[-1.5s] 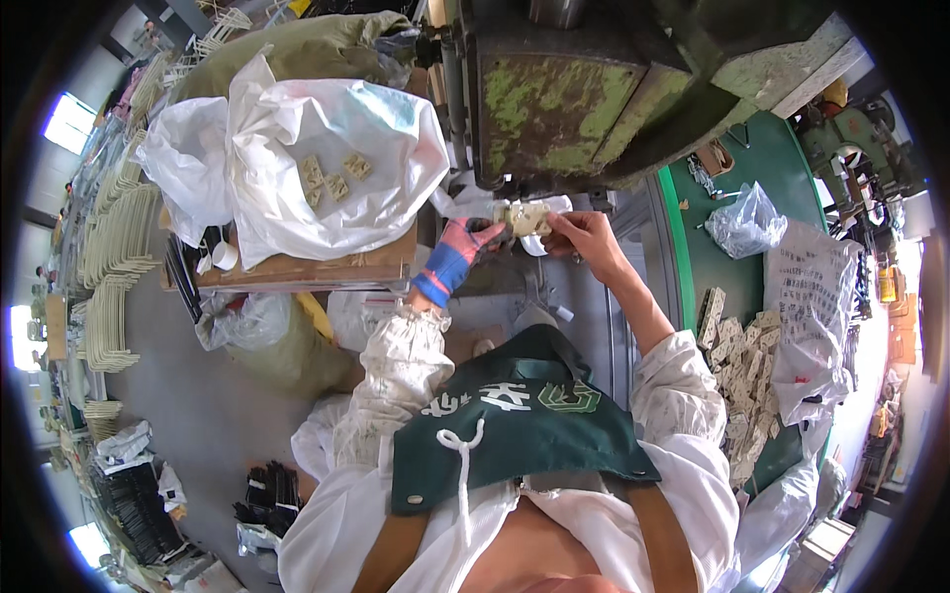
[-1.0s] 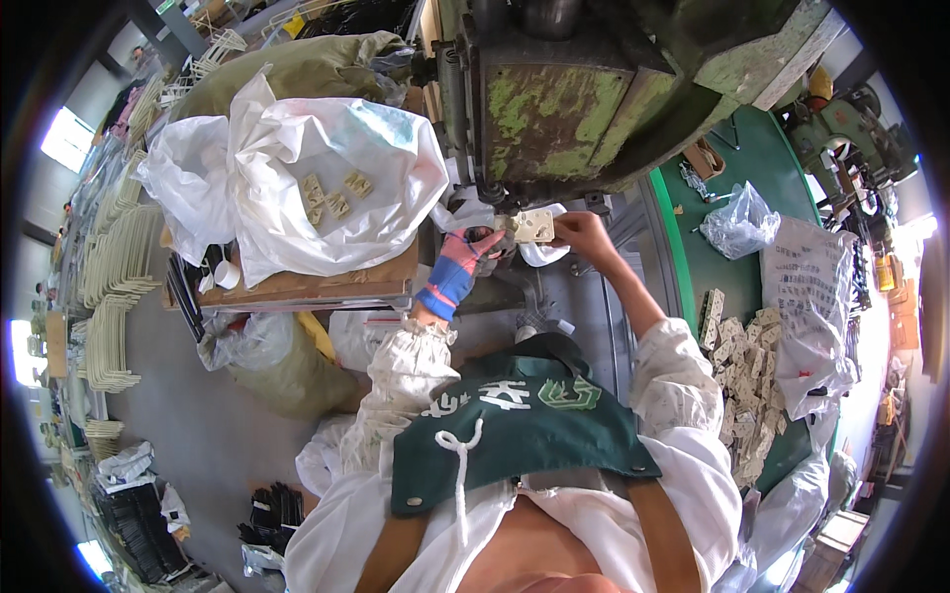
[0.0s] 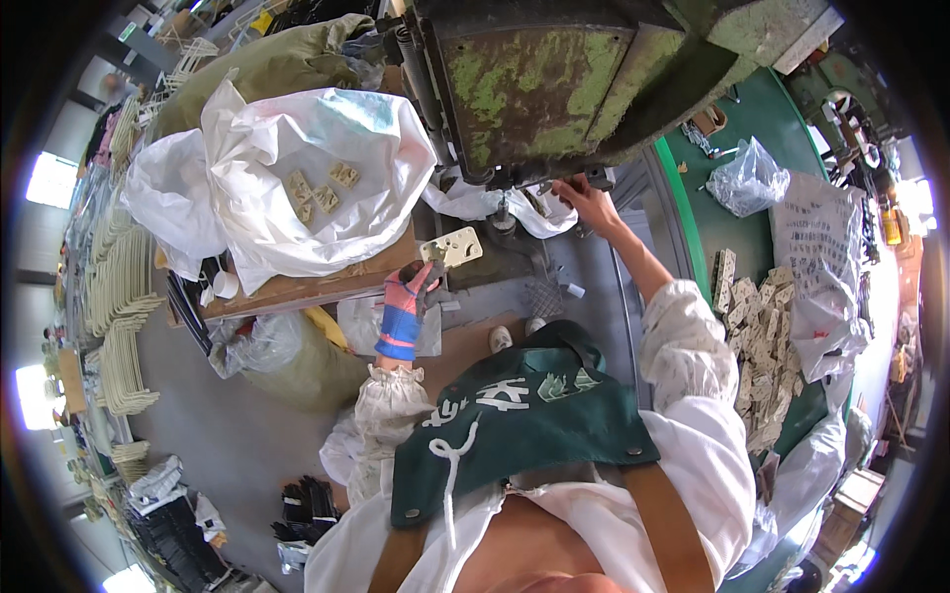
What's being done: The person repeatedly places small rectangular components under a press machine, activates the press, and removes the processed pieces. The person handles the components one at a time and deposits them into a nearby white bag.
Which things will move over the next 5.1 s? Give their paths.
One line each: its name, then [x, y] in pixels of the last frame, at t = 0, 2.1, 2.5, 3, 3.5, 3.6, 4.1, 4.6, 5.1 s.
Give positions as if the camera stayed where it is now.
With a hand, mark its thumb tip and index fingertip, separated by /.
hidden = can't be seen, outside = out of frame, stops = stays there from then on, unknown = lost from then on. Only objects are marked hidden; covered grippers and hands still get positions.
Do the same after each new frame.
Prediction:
cream metal plate with holes: [454, 248] [488, 215] [491, 214] [492, 214] [492, 215] [494, 215] [495, 212] stops
small brass fitting: hidden hidden [533, 201] [532, 204] [507, 208] [508, 210] hidden hidden hidden
left hand: [432, 264]/[434, 273] [469, 234]/[478, 236] [465, 227]/[474, 239] [463, 243]/[469, 230] [473, 236]/[476, 232] [471, 235]/[475, 230] [467, 225]/[472, 229] [471, 222]/[469, 231] [470, 218]/[469, 220]
right hand: [554, 188]/[557, 191] [535, 208]/[536, 206] [544, 197]/[540, 200] [543, 207]/[539, 201] [529, 229]/[516, 213] [532, 213]/[528, 199] [518, 208]/[518, 207] [506, 217]/[518, 210] [510, 211]/[534, 213]

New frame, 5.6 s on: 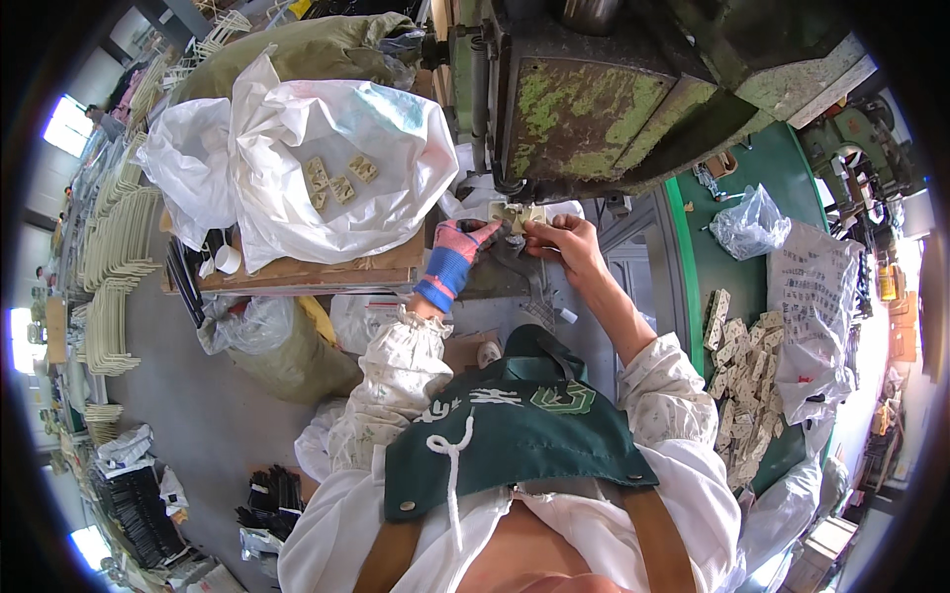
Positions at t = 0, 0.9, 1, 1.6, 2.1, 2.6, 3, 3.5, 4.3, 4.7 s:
cream metal plate with holes: [517, 216] [520, 221] [521, 222] [536, 217] [528, 223] [525, 220] [528, 219] [375, 169] hidden hidden
left hand: [493, 222]/[492, 228] [492, 221]/[492, 225] [492, 219]/[492, 222] [500, 227]/[505, 218] [494, 234]/[500, 224] [493, 232]/[498, 226] [485, 248]/[494, 222] [384, 218]/[402, 210] [528, 277]/[537, 279] [526, 251]/[533, 254]
right hand: [532, 224]/[541, 228] [545, 222]/[562, 229] [546, 221]/[563, 228] [559, 213]/[579, 218] [551, 219]/[570, 220] [550, 221]/[572, 228] [551, 218]/[567, 219] [666, 305]/[670, 303] [538, 228]/[536, 225] [548, 226]/[546, 223]

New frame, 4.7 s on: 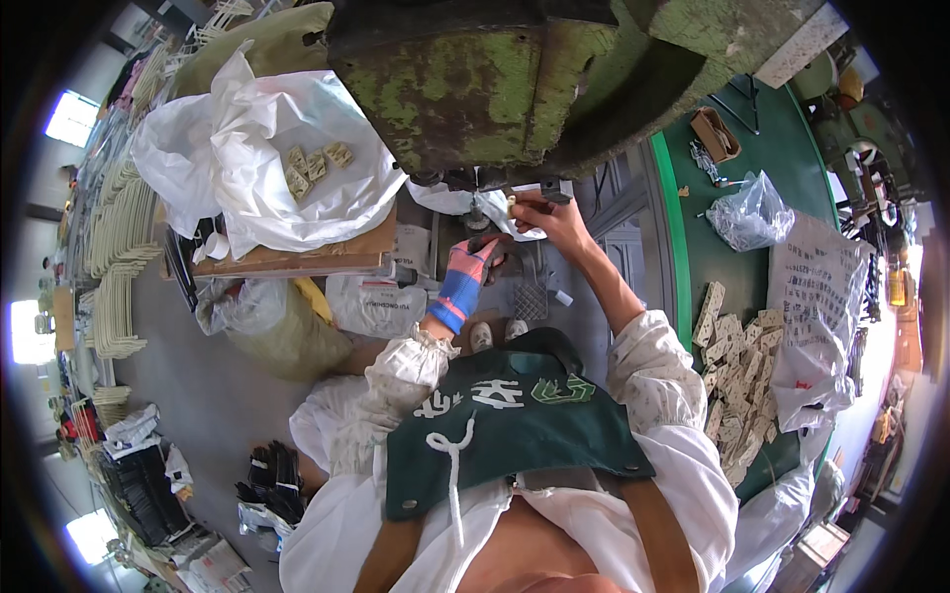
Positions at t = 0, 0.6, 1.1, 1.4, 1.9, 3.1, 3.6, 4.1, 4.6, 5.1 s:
cream metal plate with holes: [712, 299] [712, 299] [718, 299] [677, 261] [504, 209] [484, 202] [493, 205] [491, 210] [490, 211] [483, 207]
small brass fitting: [512, 206] [486, 207] [479, 218] [479, 218] hidden hidden hidden hidden hidden hidden
small brass fitting: hidden hidden hidden hidden hidden hidden hidden hidden [523, 215] [501, 207]
left hand: [494, 236]/[504, 239] [463, 224]/[473, 228] [489, 239]/[499, 256] [549, 280]/[552, 263] [479, 226]/[482, 229] [467, 224]/[470, 217] [457, 206]/[466, 222] [449, 208]/[454, 213] [451, 208]/[455, 215] [469, 225]/[469, 221]
right hand: [518, 210]/[516, 208] [488, 207]/[490, 207] [714, 299]/[729, 303] [689, 269]/[675, 268] [511, 213]/[510, 205] [497, 193]/[506, 194] [533, 196]/[526, 194] [522, 207]/[523, 204] [525, 202]/[523, 198] [514, 210]/[513, 200]

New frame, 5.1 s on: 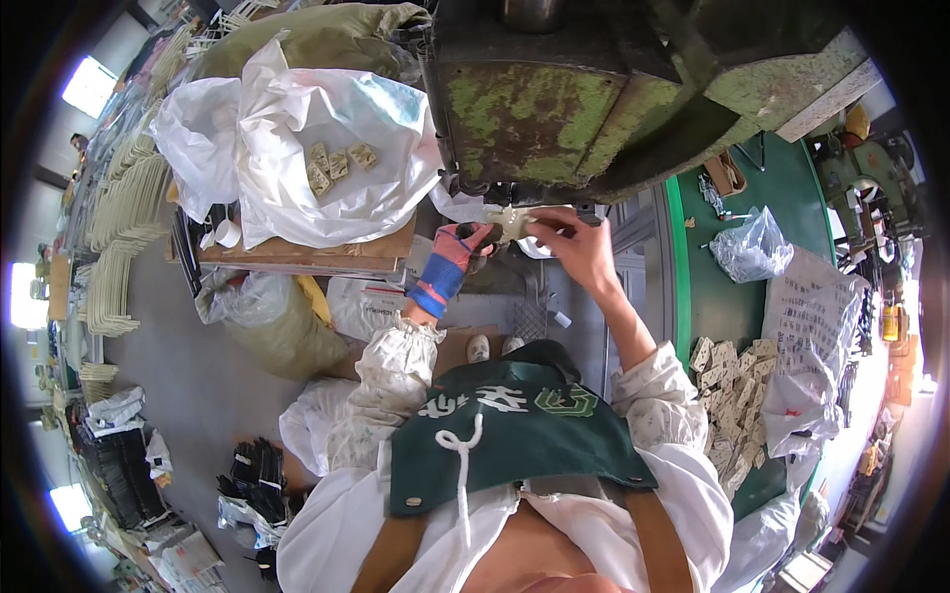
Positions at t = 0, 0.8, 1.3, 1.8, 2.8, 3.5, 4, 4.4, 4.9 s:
cream metal plate with holes: [511, 222] [521, 223] [519, 225] [516, 230] [453, 267] [484, 243] [449, 235] [451, 222] [495, 223]
left hand: [489, 239]/[489, 235] [497, 222]/[496, 229] [482, 226]/[487, 225] [489, 221]/[490, 223] [424, 290]/[430, 273] [459, 250]/[460, 258] [420, 250]/[426, 259] [421, 240]/[432, 243] [463, 242]/[474, 228]
right hand: [535, 228]/[534, 218] [529, 226]/[545, 226] [511, 228]/[531, 222] [536, 231]/[537, 238] [532, 232]/[532, 229] [521, 224]/[524, 214] [500, 222]/[506, 229] [507, 225]/[511, 231] [524, 235]/[517, 223]

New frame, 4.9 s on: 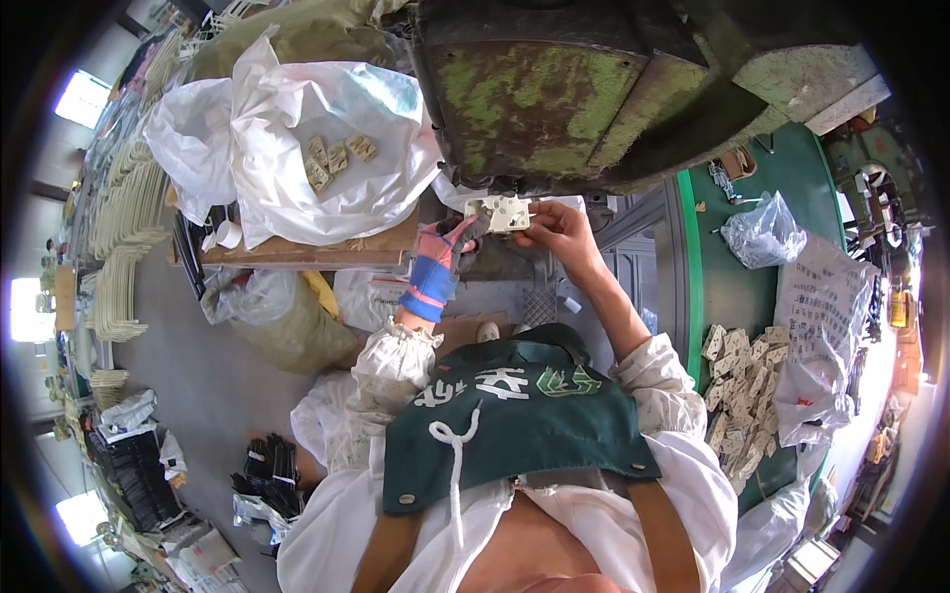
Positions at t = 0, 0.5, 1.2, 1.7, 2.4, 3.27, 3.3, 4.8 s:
small brass fitting: hidden hidden [538, 243] [548, 235] [515, 212] hidden hidden hidden
left hand: [467, 233]/[479, 218] [472, 226]/[478, 220] [462, 251]/[463, 251] [464, 247]/[461, 253] [476, 214]/[474, 230] [472, 242]/[481, 214] [472, 242]/[481, 213] [480, 216]/[490, 212]
right hand: [531, 225]/[523, 211] [538, 217]/[535, 215] [553, 237]/[548, 233] [547, 234]/[543, 233] [536, 213]/[540, 199] [513, 221]/[527, 220] [514, 222]/[529, 221] [539, 213]/[554, 223]

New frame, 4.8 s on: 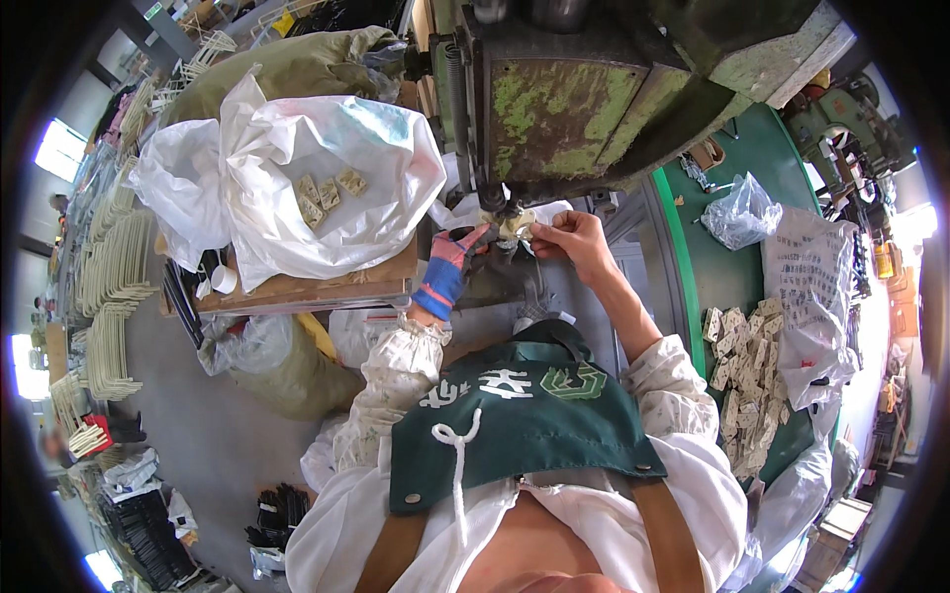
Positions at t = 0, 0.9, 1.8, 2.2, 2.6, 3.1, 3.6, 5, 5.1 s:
cream metal plate with holes: [511, 224] [521, 219] [522, 222] [346, 192] hidden hidden hidden hidden hidden
left hand: [478, 236]/[487, 231] [495, 252]/[501, 236] [485, 234]/[497, 232] [379, 216]/[400, 209] [461, 244]/[475, 248] [494, 263]/[503, 261] [538, 254]/[536, 260] [439, 248]/[432, 227] [426, 257]/[420, 237]
right hand: [538, 224]/[552, 231] [545, 210]/[552, 215] [555, 214]/[560, 217] [555, 225]/[555, 222] [534, 225]/[536, 224] [529, 217]/[524, 210] [535, 209]/[534, 195] [507, 192]/[516, 161] [489, 199]/[499, 172]

